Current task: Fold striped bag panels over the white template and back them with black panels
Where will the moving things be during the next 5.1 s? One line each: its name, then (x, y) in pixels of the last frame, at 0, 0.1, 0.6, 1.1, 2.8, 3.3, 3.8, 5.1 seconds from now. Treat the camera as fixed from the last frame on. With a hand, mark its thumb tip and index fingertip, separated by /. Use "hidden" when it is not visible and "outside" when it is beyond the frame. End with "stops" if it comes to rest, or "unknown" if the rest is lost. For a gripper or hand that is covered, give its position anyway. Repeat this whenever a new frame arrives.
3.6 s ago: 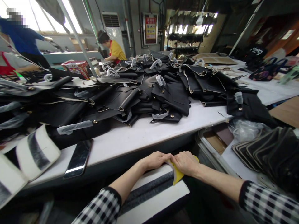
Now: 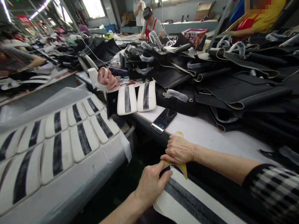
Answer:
yellow scraper with wrapped handle: (178, 163) (178, 164) (184, 171) (191, 178) outside (150, 220) (151, 222) (164, 221)
black bag with white striped bottom: (192, 202) (194, 204) (176, 188) (186, 200) hidden hidden outside outside
left hand: (170, 171)/(167, 175) (169, 171)/(168, 174) (173, 173)/(171, 171) (167, 167)/(175, 161) unknown

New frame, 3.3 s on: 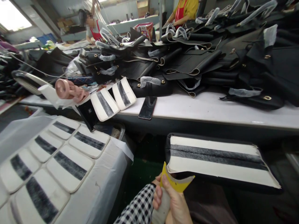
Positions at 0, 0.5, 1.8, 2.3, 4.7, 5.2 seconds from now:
yellow scraper with wrapped handle: (171, 187) (172, 185) (181, 178) (196, 189) (233, 110) (233, 110)
black bag with white striped bottom: hidden (220, 158) (221, 162) (219, 162) (201, 148) (202, 153)
right hand: (164, 176)/(157, 179) (168, 172)/(159, 176) (173, 168)/(167, 183) (193, 185)/(180, 184) outside unknown

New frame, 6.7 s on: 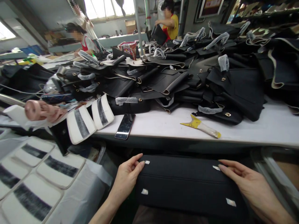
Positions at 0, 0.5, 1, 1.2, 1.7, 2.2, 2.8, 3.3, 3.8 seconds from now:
black base panel with four metal feet: (189, 184) (187, 181) (180, 184) (181, 184) (185, 185) (184, 183) (178, 185) (185, 189) (182, 184)
left hand: (144, 162)/(143, 156) (143, 162)/(142, 156) (144, 164)/(141, 157) (146, 165)/(141, 158) (144, 164)/(143, 156) (140, 182)/(135, 188) (143, 185)/(136, 191) (138, 184)/(134, 191) (141, 177)/(135, 185)

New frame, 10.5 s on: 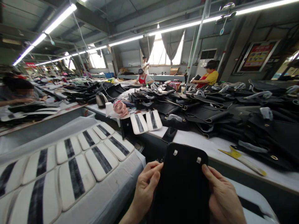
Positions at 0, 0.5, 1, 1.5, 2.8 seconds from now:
black base panel with four metal feet: (183, 185) (177, 185) (168, 185) (160, 186) (172, 184)
left hand: (158, 173)/(165, 169) (146, 190)/(144, 176) unknown
right hand: (202, 166)/(202, 164) (211, 177)/(206, 175) (198, 178)/(194, 170) (178, 172)/(178, 179) (186, 171)/(182, 171)

